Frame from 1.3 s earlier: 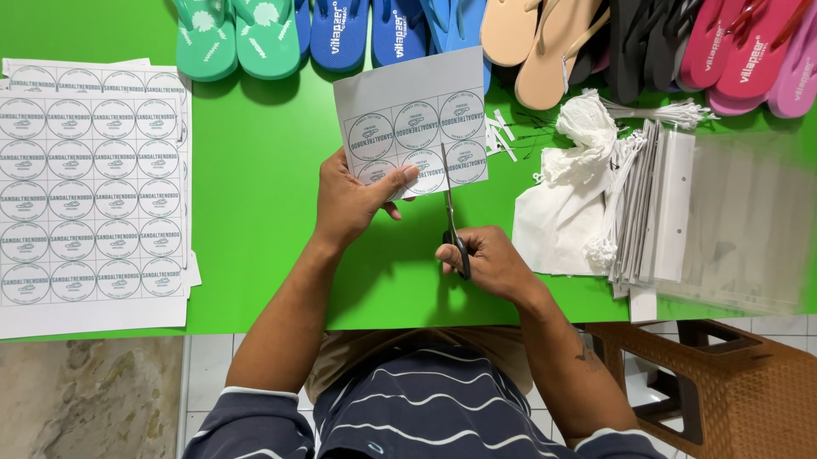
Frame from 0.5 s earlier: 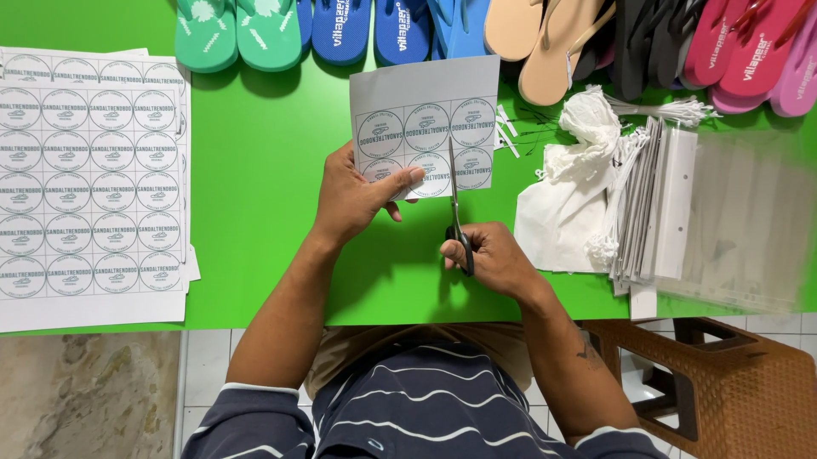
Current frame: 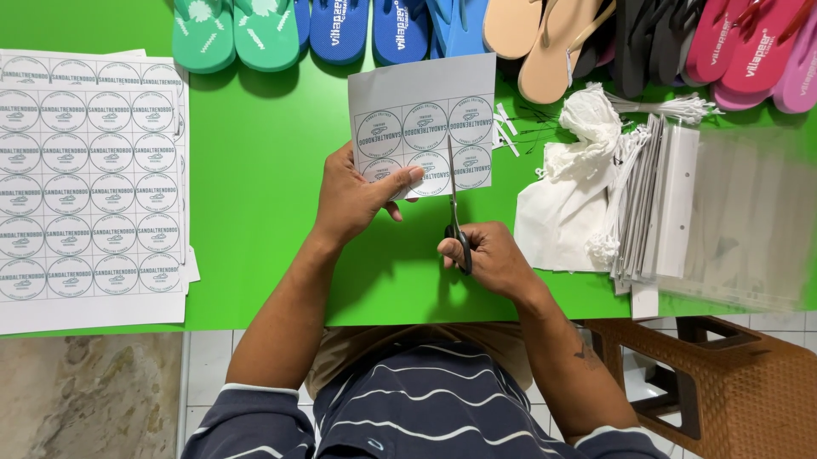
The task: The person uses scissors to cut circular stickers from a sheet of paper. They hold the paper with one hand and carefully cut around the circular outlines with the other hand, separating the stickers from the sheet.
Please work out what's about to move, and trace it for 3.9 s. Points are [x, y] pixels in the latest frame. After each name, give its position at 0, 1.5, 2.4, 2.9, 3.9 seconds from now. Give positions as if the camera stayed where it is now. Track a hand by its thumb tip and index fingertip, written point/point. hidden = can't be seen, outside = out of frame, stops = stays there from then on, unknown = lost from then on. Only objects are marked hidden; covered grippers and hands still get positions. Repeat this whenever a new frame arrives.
small sheet of round stickers: [421, 128] [415, 137] [424, 149] [420, 148] [428, 154]
left hand: [421, 171]/[404, 158] [427, 169]/[404, 158] [429, 179]/[408, 163] [429, 180]/[409, 163] [433, 185]/[413, 170]

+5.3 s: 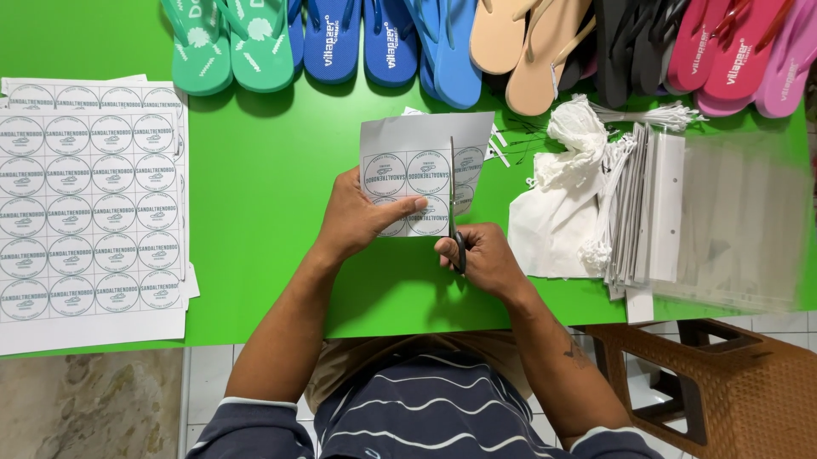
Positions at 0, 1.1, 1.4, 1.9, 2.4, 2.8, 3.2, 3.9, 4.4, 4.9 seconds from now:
black-handled scissors: [453, 219] [456, 216] [458, 212] [544, 157] [539, 143] [541, 141] [546, 142] [580, 166] [572, 160] [515, 161]
small sheet of round stickers: [416, 175] [413, 179] [413, 185] [340, 179] [337, 188] stops
narrow strip of round stickers: hidden hidden hidden [450, 187] [450, 187] [450, 187] [455, 190] [479, 145] [471, 146] [427, 117]
left hand: [427, 205]/[410, 190] [426, 210]/[412, 192] [428, 216]/[414, 196] [366, 209]/[334, 166] [428, 195]/[416, 147] [446, 185]/[443, 128] [447, 173]/[451, 137] [451, 133]/[439, 125] [474, 150]/[462, 156] [427, 124]/[423, 126]
right hand: [431, 239]/[440, 262] [435, 232]/[444, 257] [437, 227]/[445, 252] [529, 167]/[500, 201] [516, 154]/[495, 183] [515, 153]/[496, 179] [517, 155]/[499, 180] [515, 156]/[539, 147] [510, 155]/[541, 143] [491, 186]/[471, 178]

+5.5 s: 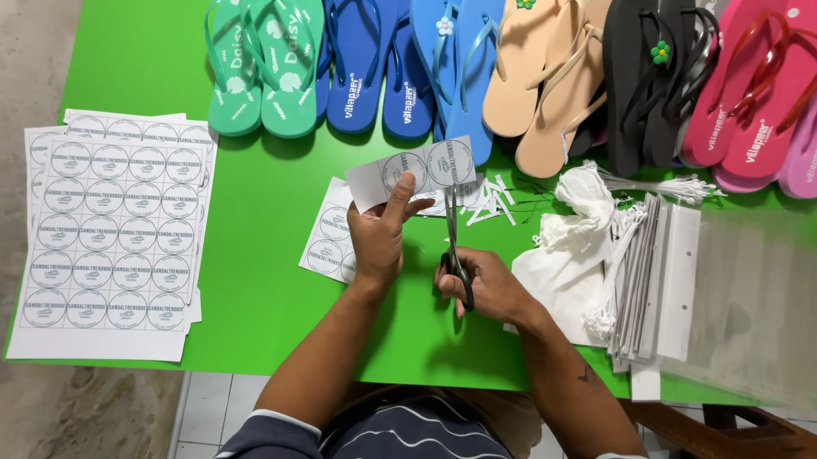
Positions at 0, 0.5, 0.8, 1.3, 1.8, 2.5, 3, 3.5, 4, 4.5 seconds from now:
narrow strip of round stickers: [411, 173] [437, 189] [437, 190] [438, 190] [439, 188] [437, 188] [436, 188] [434, 188] [431, 188] [436, 194]
left hand: [409, 179]/[401, 168] [441, 194]/[434, 185] [440, 194]/[433, 184] [441, 194]/[432, 184] [443, 192]/[434, 182] [441, 194]/[433, 184] [440, 193]/[432, 183] [439, 192]/[430, 183] [441, 188]/[429, 185] [450, 195]/[438, 191]
right hand: [433, 280]/[438, 282] [441, 270]/[448, 283] stops

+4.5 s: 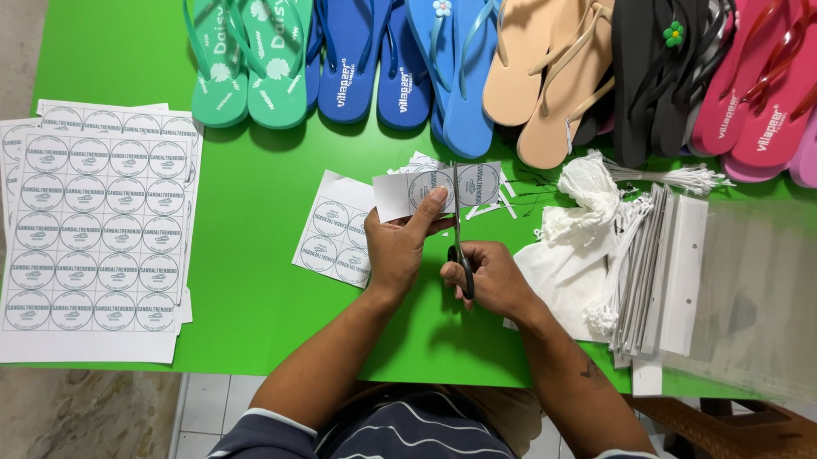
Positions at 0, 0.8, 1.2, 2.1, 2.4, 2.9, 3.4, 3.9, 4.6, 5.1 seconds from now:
black-handled scissors: [458, 237] [458, 235] [457, 234] [453, 238] [446, 239] [540, 199] [556, 196] [541, 196] [534, 197] [466, 235]
narrow strip of round stickers: [433, 190] [432, 188] [431, 189] [414, 195] [402, 196] [394, 180] [453, 207] [475, 245] [463, 195] [418, 167]
left hand: [447, 192]/[435, 186] [448, 189]/[437, 185] [445, 190]/[430, 176] [433, 192]/[421, 180] [426, 192]/[405, 181] [402, 184]/[400, 180] [468, 212]/[457, 216] [486, 255]/[474, 248] [457, 197]/[447, 205] [408, 173]/[405, 185]
right hand: [437, 266]/[449, 282] [437, 263]/[452, 282] [437, 263]/[452, 282] [433, 264]/[451, 288] [432, 262]/[451, 298] [522, 201]/[502, 235] [513, 199]/[504, 210] [489, 217]/[522, 201] [496, 209]/[514, 198] [455, 259]/[445, 270]

